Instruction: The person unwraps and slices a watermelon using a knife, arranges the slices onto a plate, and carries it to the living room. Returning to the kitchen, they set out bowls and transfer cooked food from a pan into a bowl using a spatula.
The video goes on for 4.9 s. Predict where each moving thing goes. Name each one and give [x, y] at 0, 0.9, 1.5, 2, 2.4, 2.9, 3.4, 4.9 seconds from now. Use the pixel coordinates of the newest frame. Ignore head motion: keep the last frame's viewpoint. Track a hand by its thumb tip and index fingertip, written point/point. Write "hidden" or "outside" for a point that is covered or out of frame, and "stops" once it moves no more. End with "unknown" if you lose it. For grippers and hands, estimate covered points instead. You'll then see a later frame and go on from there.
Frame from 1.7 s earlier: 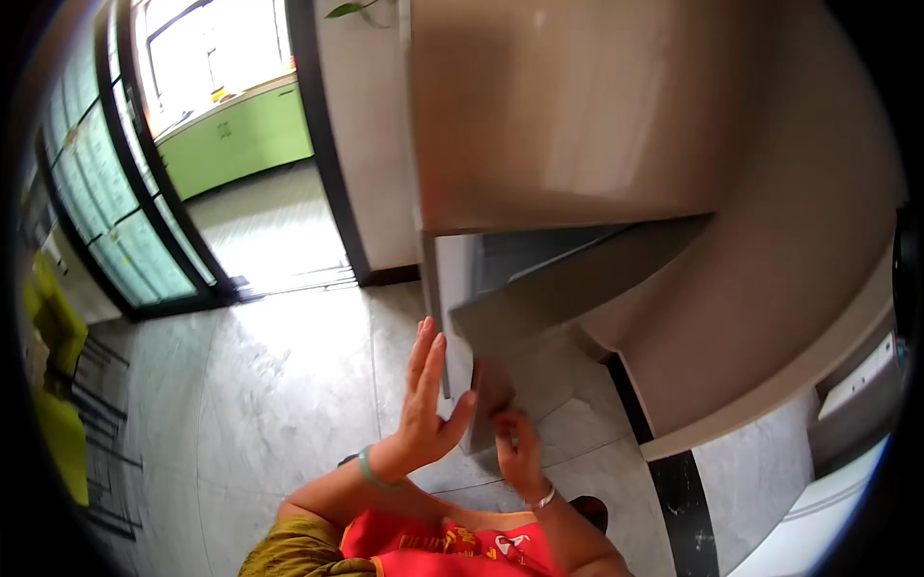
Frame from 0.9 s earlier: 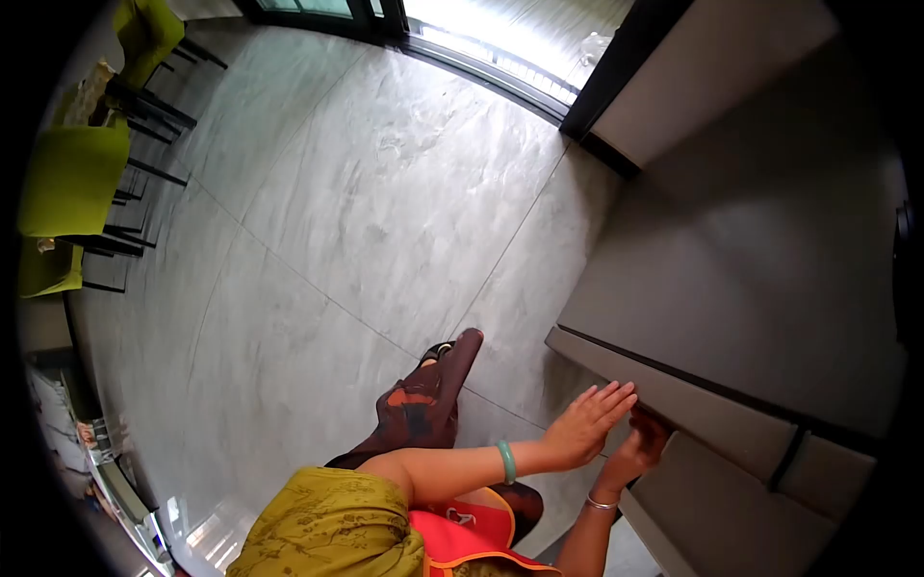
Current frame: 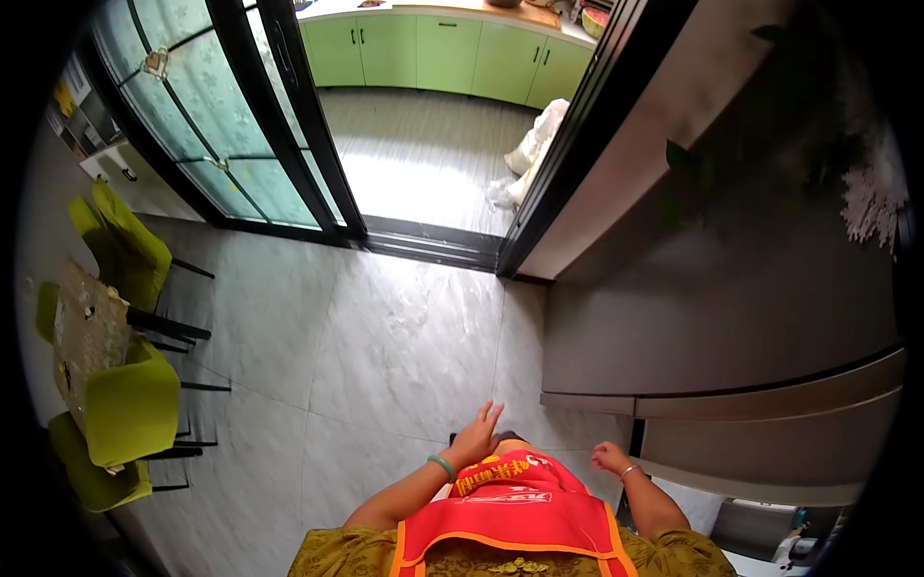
left hand: [496, 438]/[499, 407] [310, 296]/[304, 295] [419, 94]/[424, 92] [418, 79]/[415, 81] [511, 20]/[514, 22] [575, 11]/[573, 14] [586, 12]/[590, 19] [585, 24]/[586, 27]
right hand: [593, 453]/[592, 450] [446, 211]/[447, 212] [490, 187]/[488, 192] [522, 71]/[521, 75] [545, 62]/[543, 66] [621, 38]/[624, 46] [622, 29]/[615, 30] [611, 31]/[611, 34]

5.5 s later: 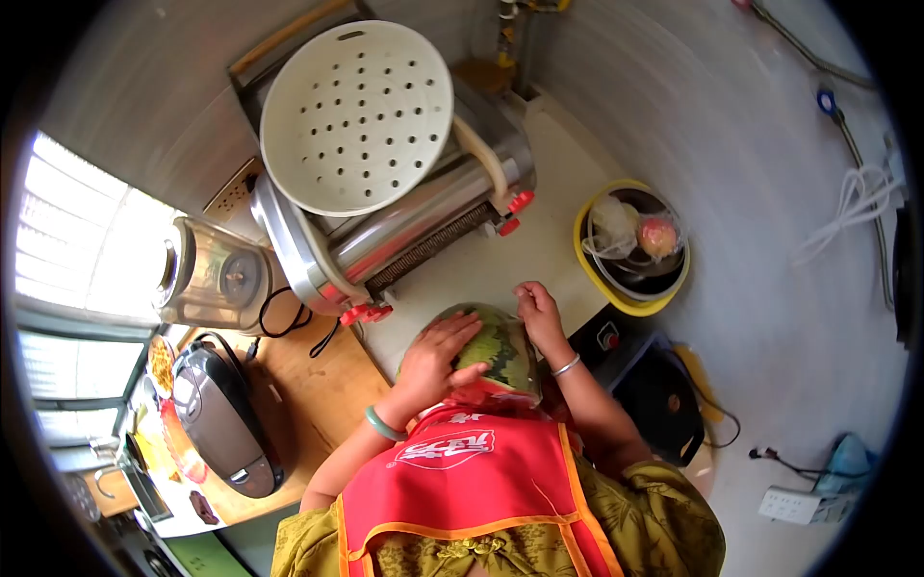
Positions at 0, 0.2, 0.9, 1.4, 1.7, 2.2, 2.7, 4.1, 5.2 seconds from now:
half watermelon: [484, 356] [492, 362] [500, 366] [522, 369] [520, 373] [506, 369] [507, 373] [511, 402] [467, 380]
clear plastic wrap sheet with label: [498, 384] [500, 390] [493, 390] [513, 392] [510, 395] [497, 392] [496, 402] [490, 409] [469, 377]
strip of clear plastic wrap: hidden hidden [502, 327] [498, 322] [497, 334] [493, 371] [486, 413] [513, 425] [524, 401]
left hand: [486, 367]/[479, 323] [481, 375]/[476, 330] [464, 378]/[464, 338] [493, 366]/[504, 348] [489, 360]/[502, 349] [478, 374]/[495, 361] [493, 385]/[503, 358] [505, 393]/[522, 360] [453, 323]/[451, 311]
right hand: [519, 290]/[516, 292] [521, 297]/[518, 300] [516, 342]/[513, 333] [526, 329]/[523, 329] [523, 338]/[519, 341] [518, 381]/[520, 383] [496, 449]/[499, 448] [515, 460]/[517, 459] [587, 430]/[587, 424]

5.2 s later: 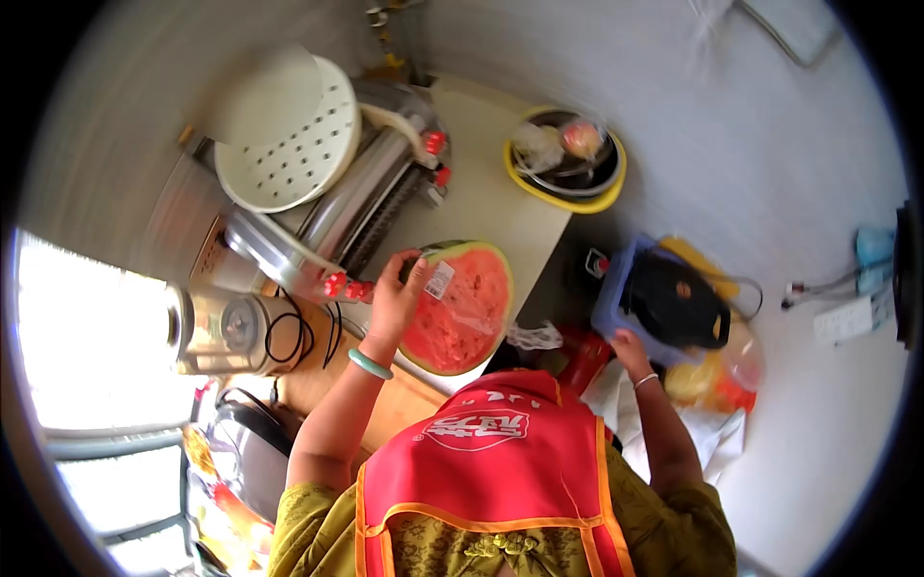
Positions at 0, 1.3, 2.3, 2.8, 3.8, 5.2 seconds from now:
half watermelon: [453, 307] [443, 309] [442, 293] [457, 263] [468, 245] [414, 410]
clear plastic wrap sheet with label: [455, 304] [444, 326] [442, 327] [437, 363] [423, 299] [423, 299]
left hand: [420, 261]/[417, 256] [390, 355]/[384, 351] [466, 343]/[446, 325] [394, 402]/[392, 396] [414, 267]/[409, 260] [413, 370]/[428, 357]
right hand: [606, 337]/[603, 333] [422, 236]/[419, 249] [425, 271]/[419, 256] [431, 216]/[426, 209] [473, 170]/[468, 169] [463, 335]/[434, 315]

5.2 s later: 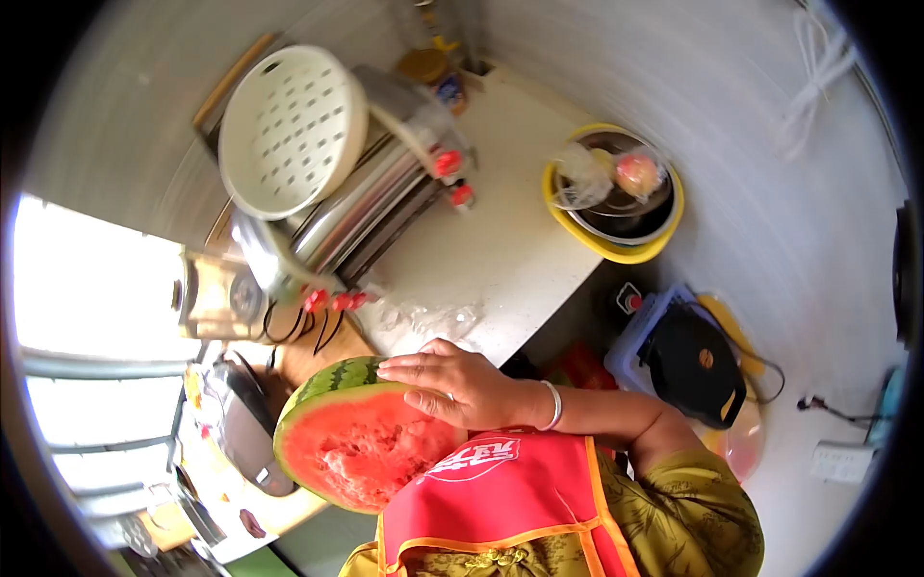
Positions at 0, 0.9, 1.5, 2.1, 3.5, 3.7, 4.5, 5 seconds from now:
half watermelon: [368, 436] [371, 529] [311, 540] [282, 510] [275, 509] [275, 508] [272, 512] [255, 509]
pink plastic basket: [222, 463] [222, 463] [222, 463] [222, 463] [225, 509] [221, 532] [228, 522] [228, 522]
left hand: [392, 384]/[411, 374] [339, 527]/[343, 515] [304, 563]/[301, 552] [267, 511]/[275, 504] [242, 535]/[241, 527] [238, 549]/[236, 542] [236, 517]/[242, 509] [234, 498]/[246, 492]
right hand: [410, 402]/[387, 375] [329, 485]/[320, 479] [285, 512]/[289, 519] [281, 496]/[278, 493] [282, 506]/[285, 493] [280, 503]/[283, 490] [280, 505]/[279, 494] [259, 501]/[254, 491]

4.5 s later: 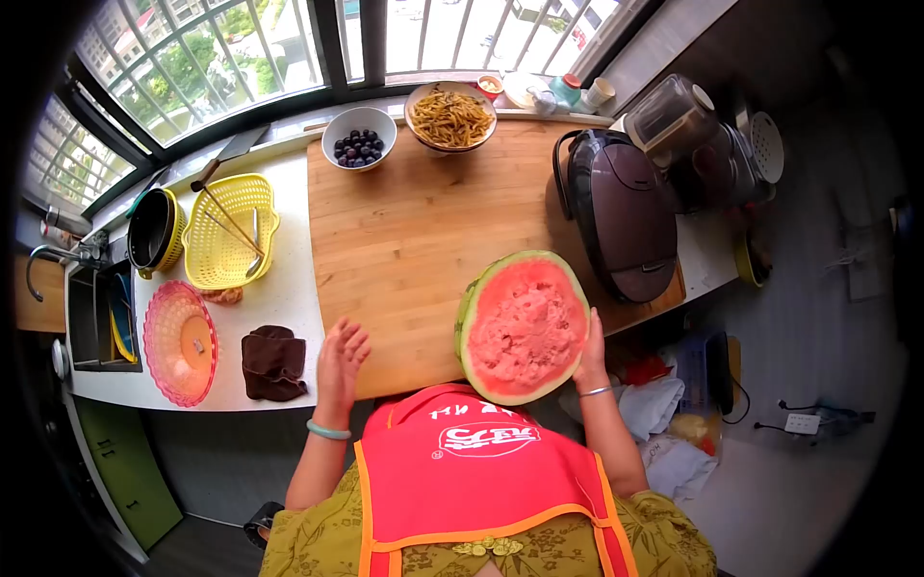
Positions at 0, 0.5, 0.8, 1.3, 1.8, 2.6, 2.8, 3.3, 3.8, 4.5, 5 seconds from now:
half watermelon: [523, 327] [504, 312] [426, 285] [413, 289] [426, 302] [425, 302] [407, 305] [407, 305] [414, 319] [417, 314] [428, 304]
cleaver with wooden handle: [234, 151] [234, 151] [234, 151] [234, 151] [243, 148] [207, 160] [250, 186] [536, 287] [596, 234] [498, 290] [499, 287]
left hand: [330, 332]/[342, 320] [435, 281]/[459, 282] [352, 268]/[383, 265] [302, 246]/[305, 228] [213, 171]/[215, 168] [178, 225]/[189, 217] [208, 308]/[237, 285] [427, 423]/[430, 399] [376, 312]/[354, 286] [439, 349]/[424, 328] [448, 355]/[438, 331]
right hand: [596, 308]/[567, 300] [566, 293]/[538, 280] [494, 257]/[464, 251] [494, 268]/[476, 264] [509, 285]/[491, 278] [516, 293]/[494, 282] [505, 302]/[494, 289] [527, 405]/[517, 380] [575, 394]/[580, 371] [528, 403]/[546, 374] [529, 381]/[558, 359]

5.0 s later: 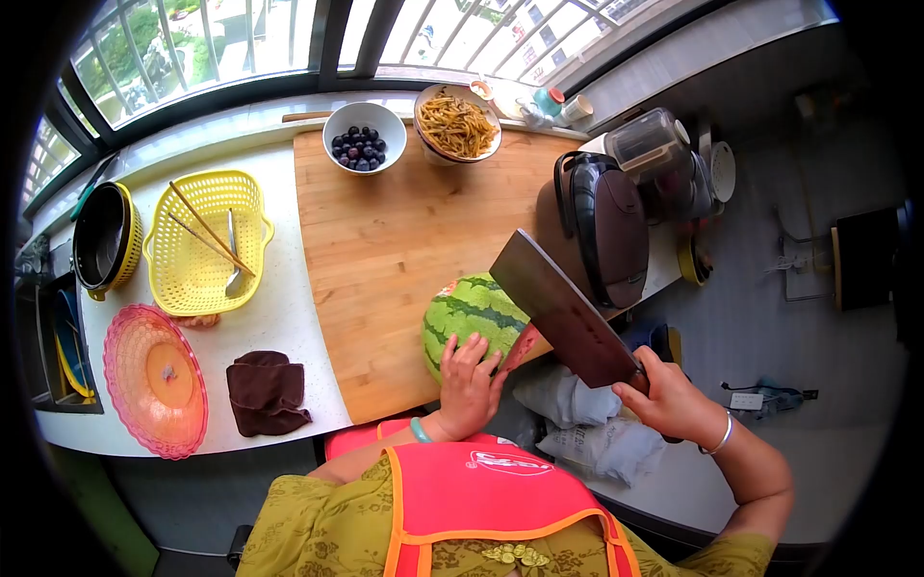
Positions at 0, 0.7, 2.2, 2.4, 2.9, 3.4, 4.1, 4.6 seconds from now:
half watermelon: [478, 327] [474, 325] [497, 333] [498, 322] [506, 318] [481, 296] [467, 274] [441, 265]
cleaver with wooden handle: [564, 313] [464, 276] [529, 349] [501, 334] [494, 330] [454, 299] [465, 284] [561, 382]
left hand: [501, 374]/[499, 355] [479, 361]/[469, 338] [473, 352]/[463, 313] [463, 337]/[446, 297] [452, 311]/[433, 274] [416, 283]/[399, 254] [438, 225]/[429, 200] [402, 220]/[397, 197]
right hand: [618, 391]/[632, 372] [511, 331]/[529, 318] [572, 437]/[578, 407] [547, 419]/[556, 400] [527, 409]/[536, 394] [498, 373]/[504, 363] [493, 358]/[496, 347] [579, 432]/[585, 421]

